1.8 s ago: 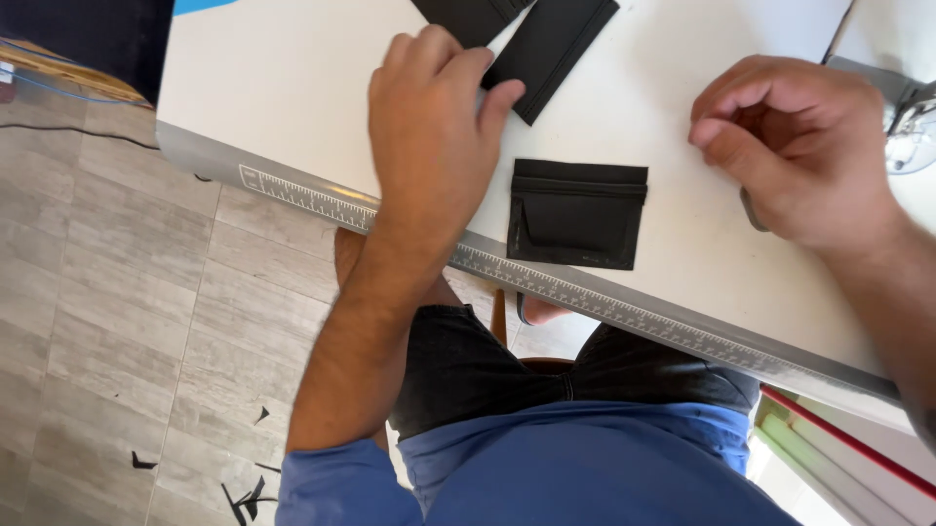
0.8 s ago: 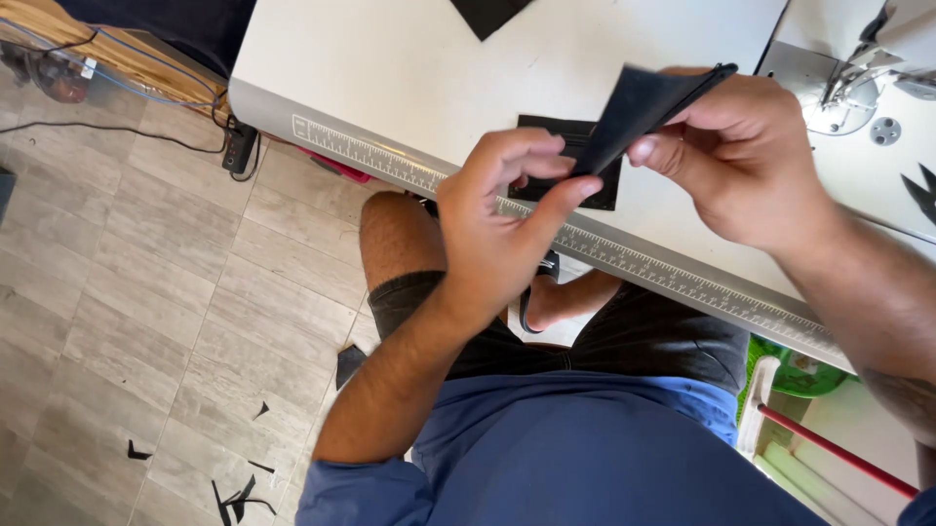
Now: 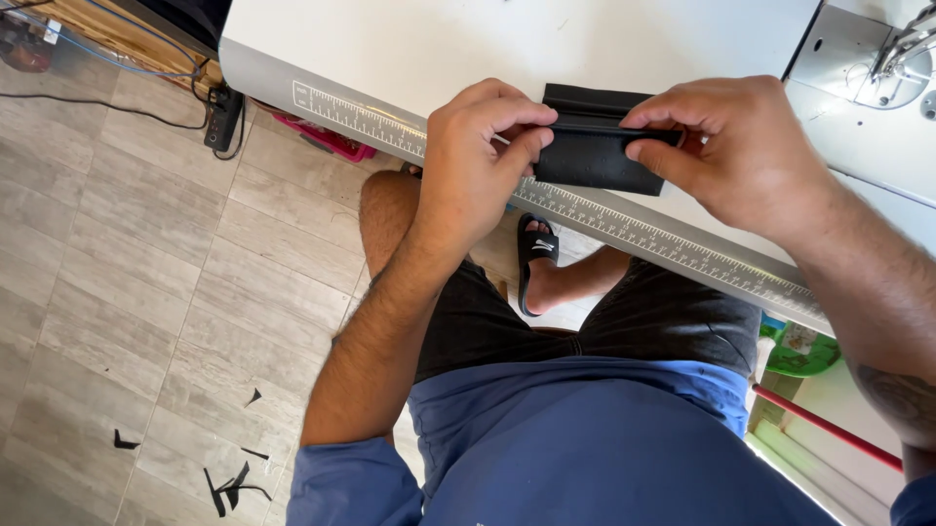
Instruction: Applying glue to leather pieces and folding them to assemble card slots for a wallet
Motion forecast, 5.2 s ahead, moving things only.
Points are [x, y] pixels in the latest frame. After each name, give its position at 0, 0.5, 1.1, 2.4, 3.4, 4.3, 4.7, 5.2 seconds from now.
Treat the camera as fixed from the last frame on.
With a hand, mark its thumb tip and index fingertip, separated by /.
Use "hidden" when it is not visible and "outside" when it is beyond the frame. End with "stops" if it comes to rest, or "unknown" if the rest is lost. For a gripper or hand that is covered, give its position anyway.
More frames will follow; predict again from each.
black leather pocket strip: [603, 158] [594, 153] [593, 151] [592, 153] [590, 152] [605, 142] [606, 131] [606, 124]
left hand: [547, 132]/[558, 114] [543, 122]/[552, 111] [516, 140]/[521, 125] [528, 162]/[525, 133] [541, 153]/[534, 152] [548, 153]/[537, 164] stops
right hand: [630, 149]/[626, 125] [622, 143]/[625, 122] [624, 137]/[627, 120] [620, 133]/[623, 122] [614, 131]/[618, 111] [655, 162]/[667, 141] [662, 166]/[672, 147] [652, 162]/[659, 163]

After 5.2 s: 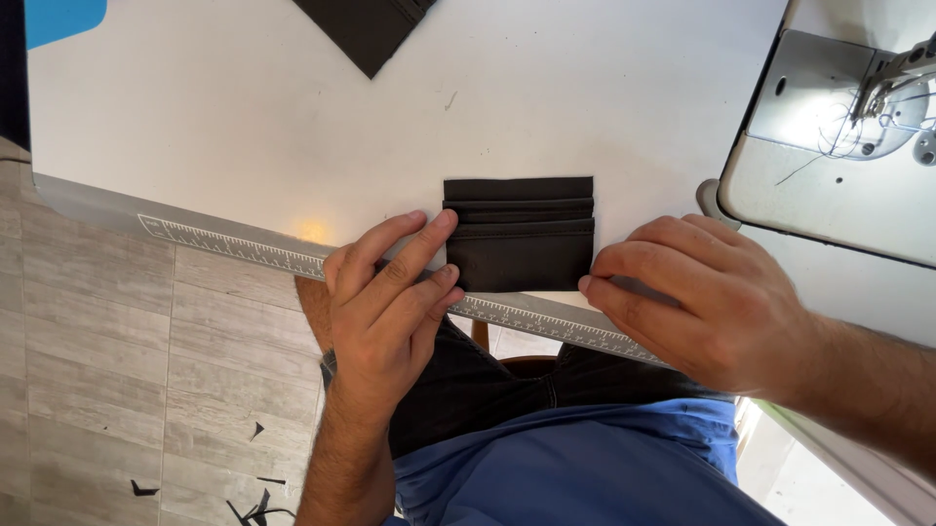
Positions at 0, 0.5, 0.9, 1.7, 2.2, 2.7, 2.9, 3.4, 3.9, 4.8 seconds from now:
black leather pocket strip: [519, 257] [519, 255] [522, 254] [504, 254] [491, 255] [478, 249] [482, 246] [483, 247] [485, 250] [538, 252]
black leather card slot panel: [519, 222] [519, 222] [523, 222] [508, 222] [495, 222] [484, 218] [486, 214] [488, 212] [489, 213] [533, 216]
left hand: [458, 277]/[453, 283] [486, 300]/[495, 284] [539, 338]/[534, 280] [448, 309]/[444, 286] [427, 290]/[434, 293] [430, 285]/[442, 298] [441, 270]/[443, 294] [438, 282]/[447, 310] [447, 263]/[449, 293] [534, 306]/[535, 281]
right hand: [586, 285]/[596, 282] [590, 287]/[589, 282] [593, 300]/[589, 284] [574, 301]/[578, 300] [561, 247]/[537, 207] [455, 194]/[448, 190] [455, 191]/[452, 191] [445, 197]/[434, 198] [449, 195]/[439, 197] [632, 250]/[636, 233]

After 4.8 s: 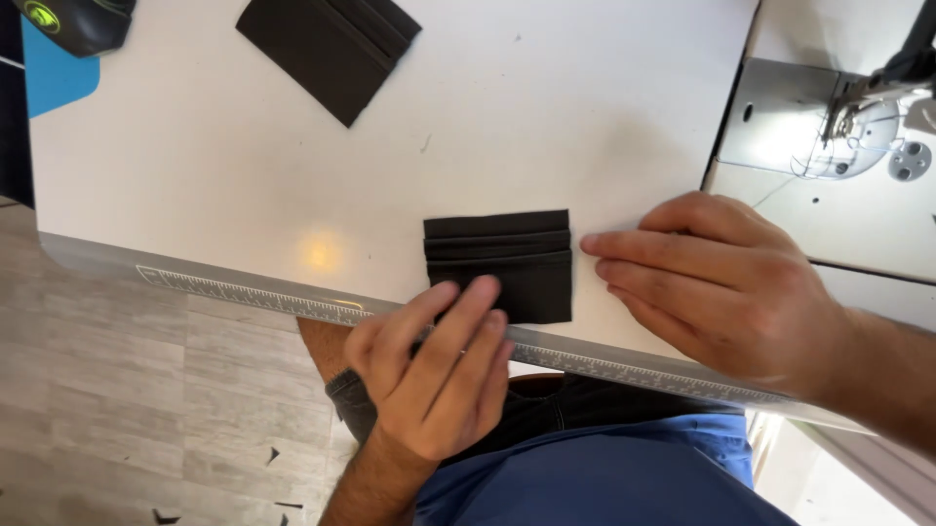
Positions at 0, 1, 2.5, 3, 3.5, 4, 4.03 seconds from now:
black leather pocket strip: [505, 289] [531, 295] [497, 300] stops
black leather card slot panel: [497, 254] [511, 245] [495, 267] stops
left hand: [502, 344]/[503, 318] [555, 293]/[556, 285] [399, 303]/[397, 301] [434, 348]/[421, 328] [472, 313]/[452, 322] [475, 312]/[454, 334] [475, 313]/[454, 331]
right hand: [599, 282]/[601, 265] [639, 255]/[584, 217] [607, 302]/[599, 297] [577, 330]/[575, 320] [563, 320]/[568, 322] [555, 352]/[515, 339] [556, 352]/[516, 341]

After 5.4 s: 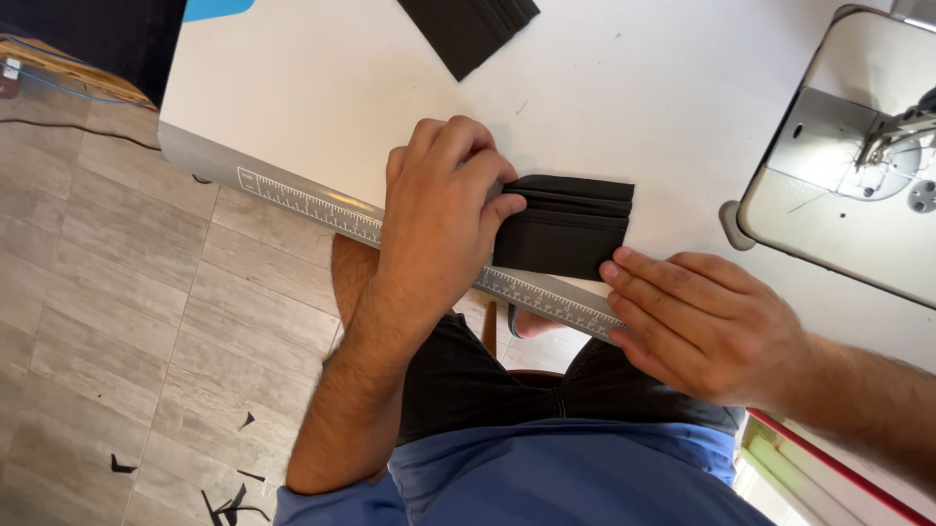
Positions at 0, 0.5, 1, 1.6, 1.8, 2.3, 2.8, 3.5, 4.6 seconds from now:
left hand: [524, 204]/[504, 181] [521, 214]/[510, 192] [573, 332]/[532, 197] [557, 321]/[543, 260] [563, 353]/[555, 265] [571, 367]/[551, 274] [691, 469]/[671, 398] [807, 283]/[834, 220] [791, 278]/[860, 167]
right hand: [606, 326]/[610, 299] [610, 335]/[612, 307] [584, 389]/[583, 236] [598, 349]/[598, 291] [592, 355]/[577, 297] [602, 396]/[602, 372] [907, 431]/outside [923, 375]/outside [904, 384]/outside

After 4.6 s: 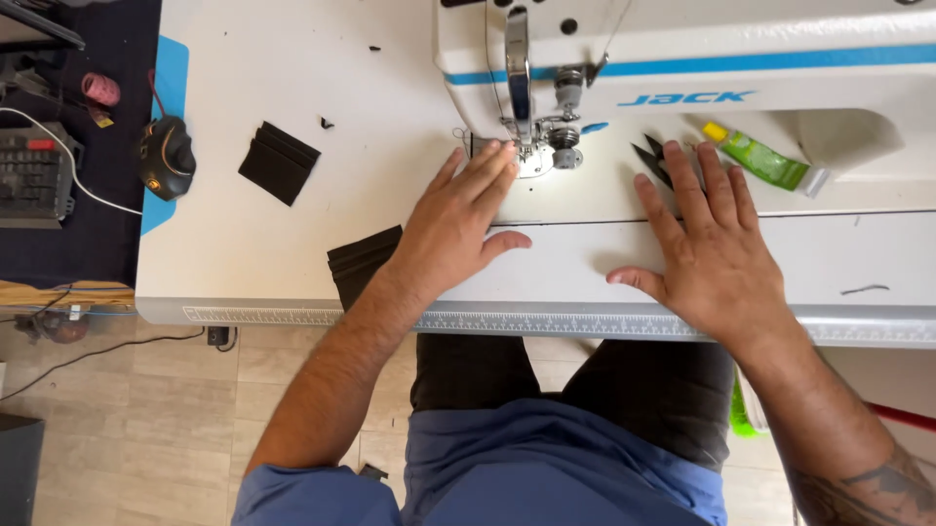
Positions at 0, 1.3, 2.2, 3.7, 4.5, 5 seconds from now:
black leather pocket strip: [363, 278] [363, 278] [363, 278] [378, 281] [492, 249] [490, 245]
black leather card slot panel: [364, 259] [364, 259] [364, 259] [377, 263] [494, 229] [493, 224]
left hand: [529, 243]/[513, 164] [556, 255]/[533, 200] [556, 252]/[529, 190] [377, 270]/[368, 246] [499, 303]/[489, 216] [513, 316]/[497, 213]
right hand: [611, 281]/[642, 176] [610, 277]/[640, 180] [612, 277]/[644, 181] [615, 271]/[670, 184] [547, 313]/[572, 231] [481, 332]/[509, 227]

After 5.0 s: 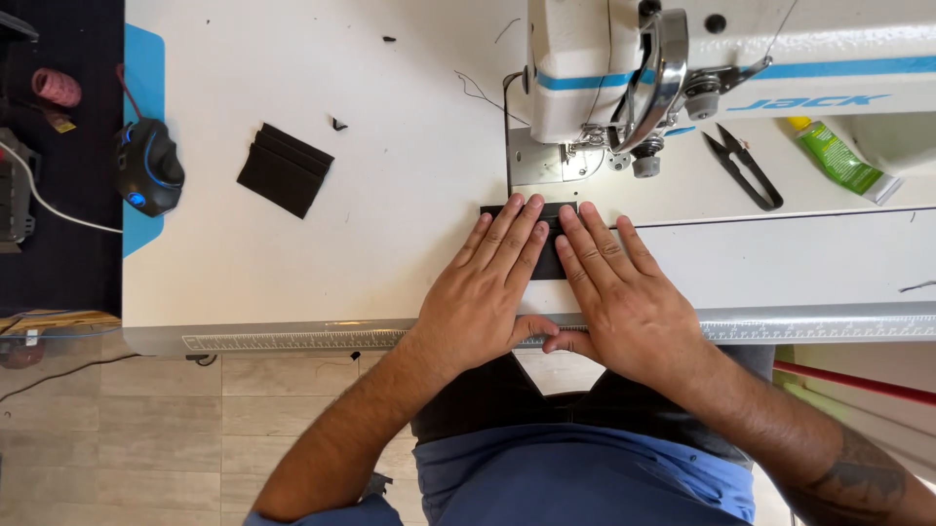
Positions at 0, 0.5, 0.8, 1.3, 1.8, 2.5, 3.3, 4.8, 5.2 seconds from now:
black leather pocket strip: [547, 257] [545, 255] [541, 254] [537, 216] [539, 203] [520, 209] [440, 261] stops
black leather card slot panel: [547, 234] [544, 234] [543, 232] [538, 195] [539, 183] [519, 190] [436, 242] stops
left hand: [568, 329]/[546, 220] [530, 238]/[530, 187] [533, 233]/[536, 198] [535, 195]/[535, 162] [531, 180]/[530, 161] [509, 189]/[512, 172] [430, 249]/[446, 194] [281, 321]/[278, 334] [281, 314]/[281, 339]
right hand: [533, 348]/[559, 234] [577, 322]/[609, 266] [570, 313]/[594, 260] [567, 272]/[576, 198] [560, 285]/[579, 192] [577, 257]/[595, 188] [577, 251]/[593, 193] [573, 266]/[592, 212] [581, 292]/[590, 262]

